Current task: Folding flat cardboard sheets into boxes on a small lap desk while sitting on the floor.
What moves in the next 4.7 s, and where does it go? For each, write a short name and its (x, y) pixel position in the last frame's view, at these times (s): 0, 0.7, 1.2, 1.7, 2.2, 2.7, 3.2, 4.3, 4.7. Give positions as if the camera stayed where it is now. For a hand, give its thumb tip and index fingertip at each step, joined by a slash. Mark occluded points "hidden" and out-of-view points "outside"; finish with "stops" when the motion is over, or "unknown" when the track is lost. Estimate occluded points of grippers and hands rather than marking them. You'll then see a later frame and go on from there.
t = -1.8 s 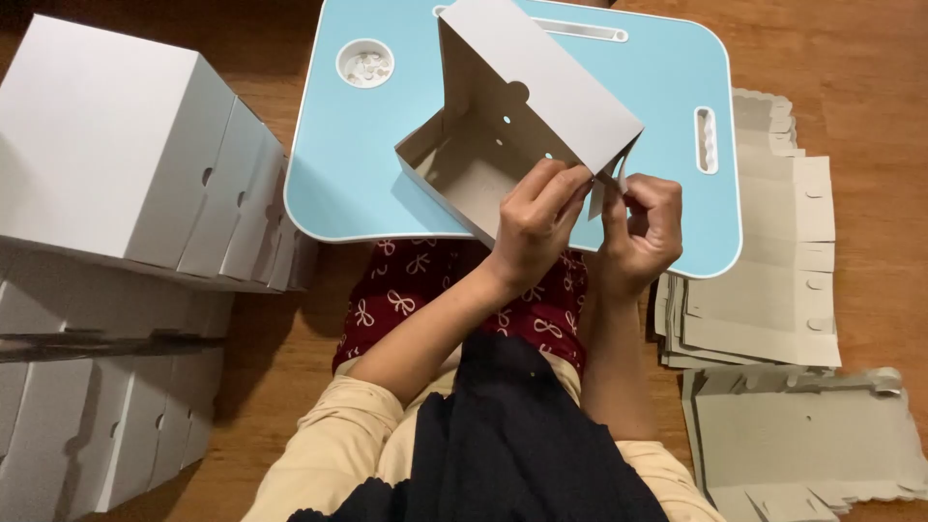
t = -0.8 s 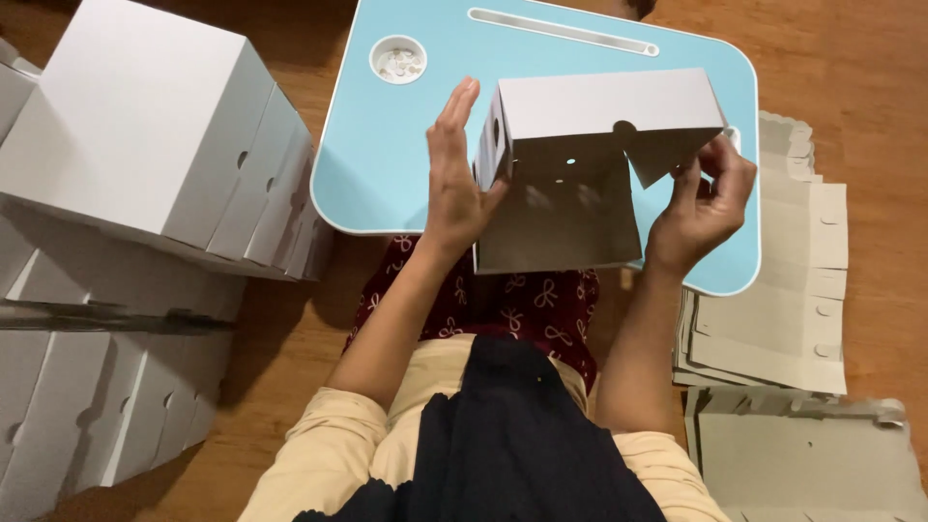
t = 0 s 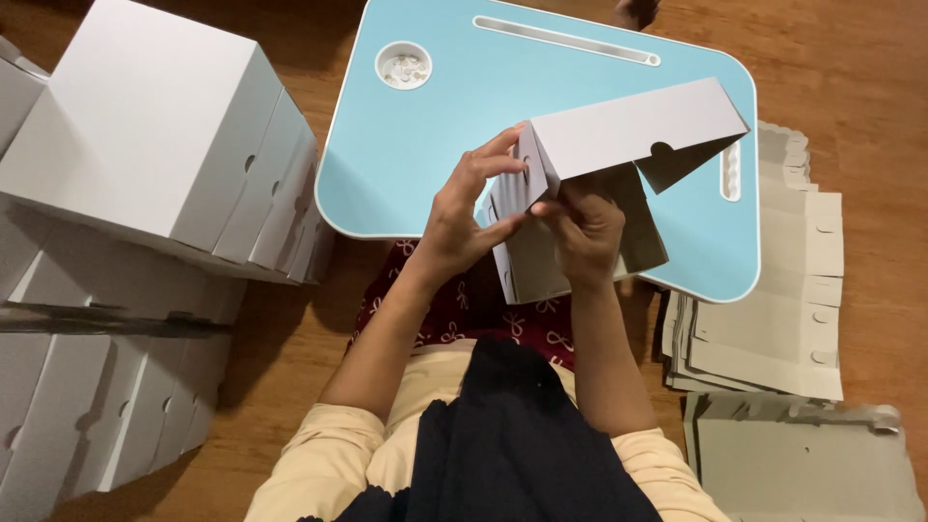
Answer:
white cardboard box: (602, 181) (604, 158) (601, 150) (610, 160) (609, 162) (598, 158) (575, 151) (556, 212) (558, 210)
left hand: (534, 209)/(523, 164) (523, 183)/(520, 181) (529, 181)/(527, 181) (533, 181)/(528, 163) (528, 187)/(533, 157) (498, 200)/(493, 129) (471, 140)/(477, 115) (444, 172)/(465, 129) (480, 229)/(468, 159)
right hand: (530, 204)/(541, 211) (548, 180)/(552, 188) (549, 178)/(545, 175) (554, 182)/(561, 169) (544, 187)/(541, 169) (733, 199)/(752, 173) (644, 146)/(614, 168) (621, 204)/(632, 160) (660, 272)/(687, 214)

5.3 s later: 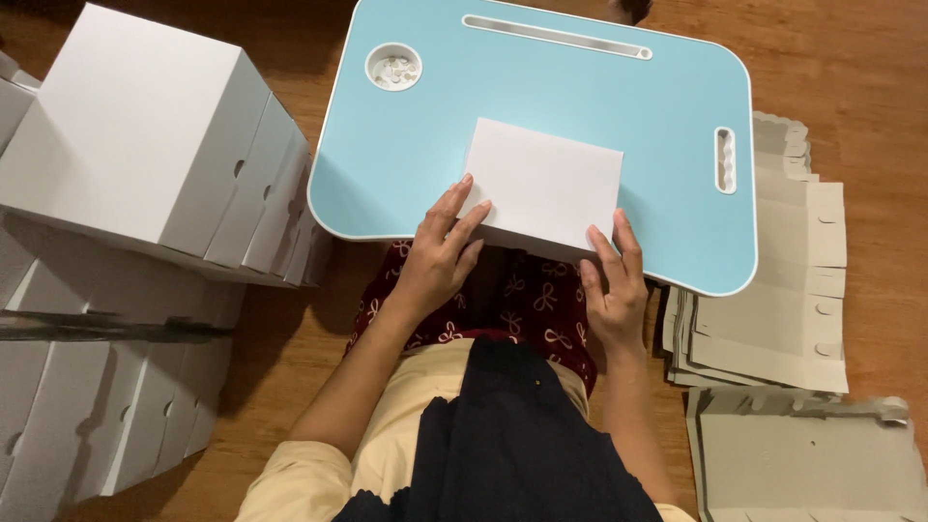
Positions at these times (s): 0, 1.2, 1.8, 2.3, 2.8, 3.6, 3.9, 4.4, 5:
white cardboard box: (541, 188) (534, 128) (533, 133) (540, 136) (530, 160) (450, 240) (311, 355) (303, 360) (299, 344)
left hand: (481, 238)/(489, 204) (519, 126)/(508, 85) (581, 140)/(575, 97) (491, 110)/(463, 63) (449, 159)/(440, 131) (236, 517)/(179, 437) outside (193, 457)/(210, 438) (234, 427)/(232, 419)
right hand: (585, 260)/(592, 228) (525, 106)/(538, 66) (586, 109)/(585, 71) (605, 112)/(622, 78) (589, 133)/(595, 124) (416, 329)/(409, 239) (341, 440)/(276, 344) (270, 385)/(240, 337) (296, 335)/(289, 332)

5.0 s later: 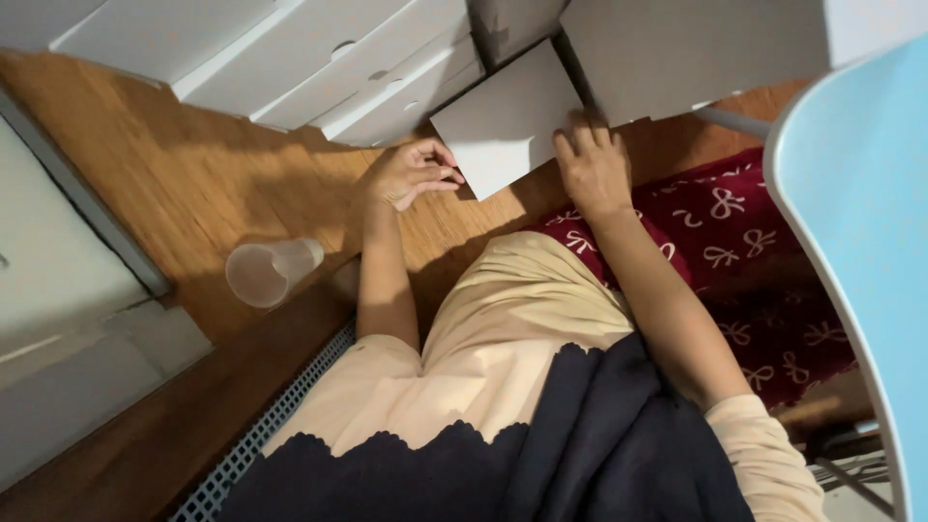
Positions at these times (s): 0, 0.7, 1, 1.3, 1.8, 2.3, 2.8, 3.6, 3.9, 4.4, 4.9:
white cardboard box: (508, 120) (527, 105) stops
left hand: (451, 173)/(454, 162) (704, 311)/(714, 314) outside outside outside outside outside outside outside outside (845, 319)/(916, 330)
right hand: (563, 146)/(560, 136) (845, 330)/(858, 298) outside outside (863, 516)/outside (829, 501)/(843, 520) outside/(824, 515) unknown

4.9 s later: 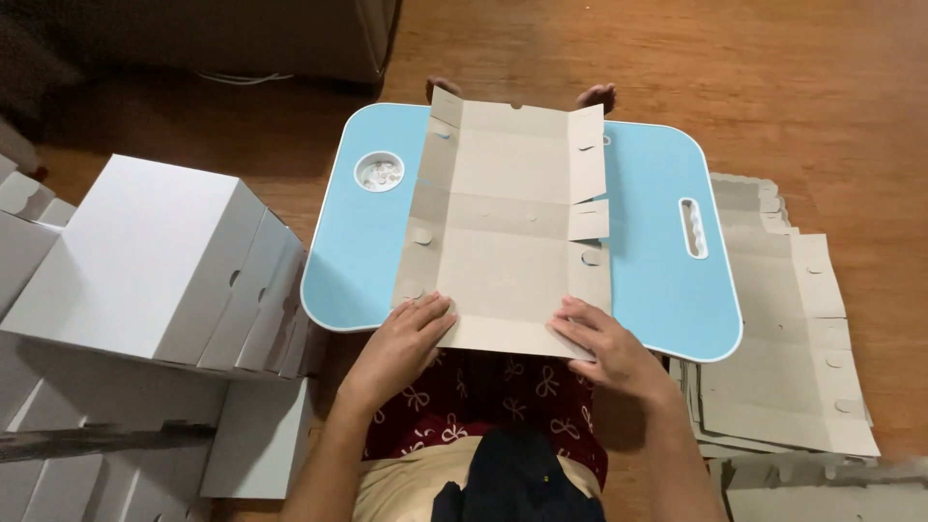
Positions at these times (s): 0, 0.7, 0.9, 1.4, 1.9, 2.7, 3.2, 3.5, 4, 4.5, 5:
flat die-cut cardboard sheet: (508, 225) (506, 223) (500, 221) (500, 239) (505, 229) (494, 224) (488, 221) (484, 221) (486, 216) (498, 229) (495, 234)
left hand: (437, 349)/(457, 319) (483, 329)/(498, 293) (476, 357)/(493, 299) (423, 334)/(440, 316) (432, 293)/(419, 245) (494, 240)/(499, 201) (520, 272)/(517, 239) (519, 270)/(519, 236) (522, 271)/(523, 236) (465, 212)/(463, 199) (468, 206)/(468, 182)
right hand: (565, 364)/(549, 322) (570, 309)/(566, 289) (538, 347)/(537, 305) (582, 355)/(570, 333) (619, 294)/(634, 268) (587, 216)/(603, 197) (510, 243)/(513, 214) (510, 202)/(516, 177) (501, 167)/(510, 136) (525, 181)/(517, 183) (524, 187)/(516, 191)

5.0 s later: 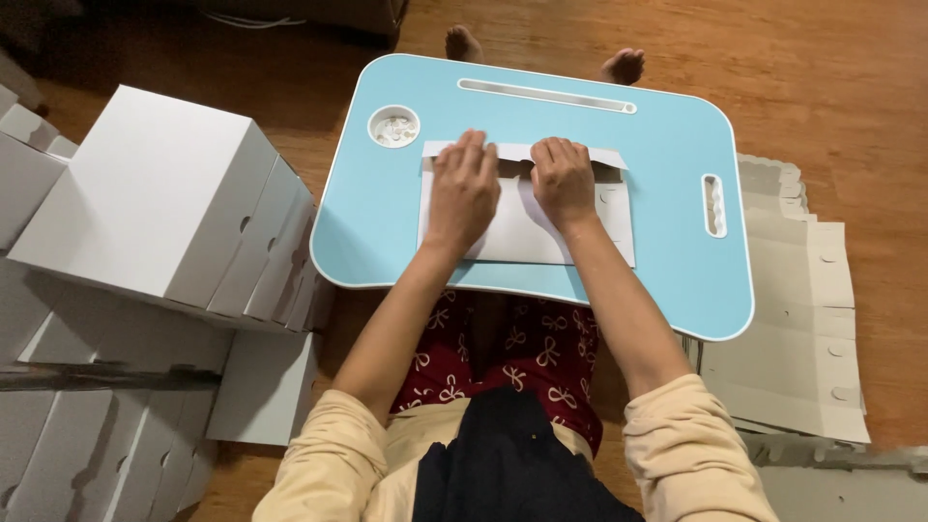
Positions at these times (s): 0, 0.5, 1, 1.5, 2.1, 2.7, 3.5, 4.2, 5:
left hand: (486, 174)/(488, 148) (523, 191)/(527, 161) (520, 175)/(501, 143) (535, 181)/(533, 149) (474, 161)/(465, 132) (481, 166)/(476, 134) (510, 182)/(505, 150) (518, 194)/(529, 174) (499, 226)/(499, 190)
right hand: (545, 158)/(536, 162) (531, 182)/(536, 158) (572, 168)/(602, 149) (563, 173)/(573, 147) (483, 178)/(492, 148) (566, 179)/(592, 157) (554, 184)/(555, 162) (540, 194)/(541, 171) (511, 251)/(506, 219)

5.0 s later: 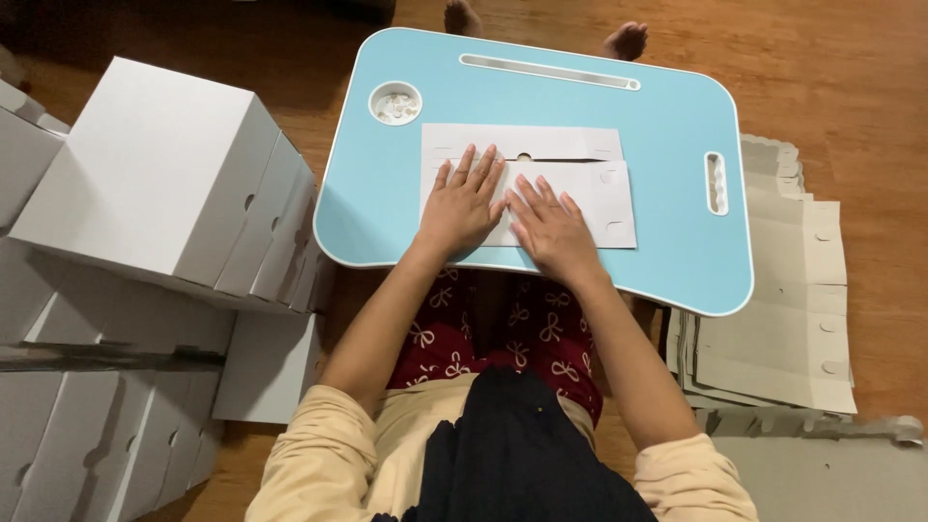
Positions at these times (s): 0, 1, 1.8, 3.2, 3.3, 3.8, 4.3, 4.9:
flat die-cut cardboard sheet: (528, 186) (546, 186) (547, 201) (547, 171) (543, 168) (537, 162) (532, 159) (535, 154)
left hand: (503, 200)/(502, 163) (455, 158)/(476, 150) (449, 297)/(456, 249) (481, 280)/(499, 273) (482, 281)/(497, 272) (470, 239)/(478, 222) (453, 235)/(457, 214) (460, 240)/(457, 205)
right hand: (514, 224)/(509, 193) (621, 231)/(677, 188) (669, 318)/(649, 281) (582, 307)/(586, 279) (580, 306)/(585, 274) (590, 277)/(596, 252) (585, 255)/(583, 236) (595, 253)/(591, 232)

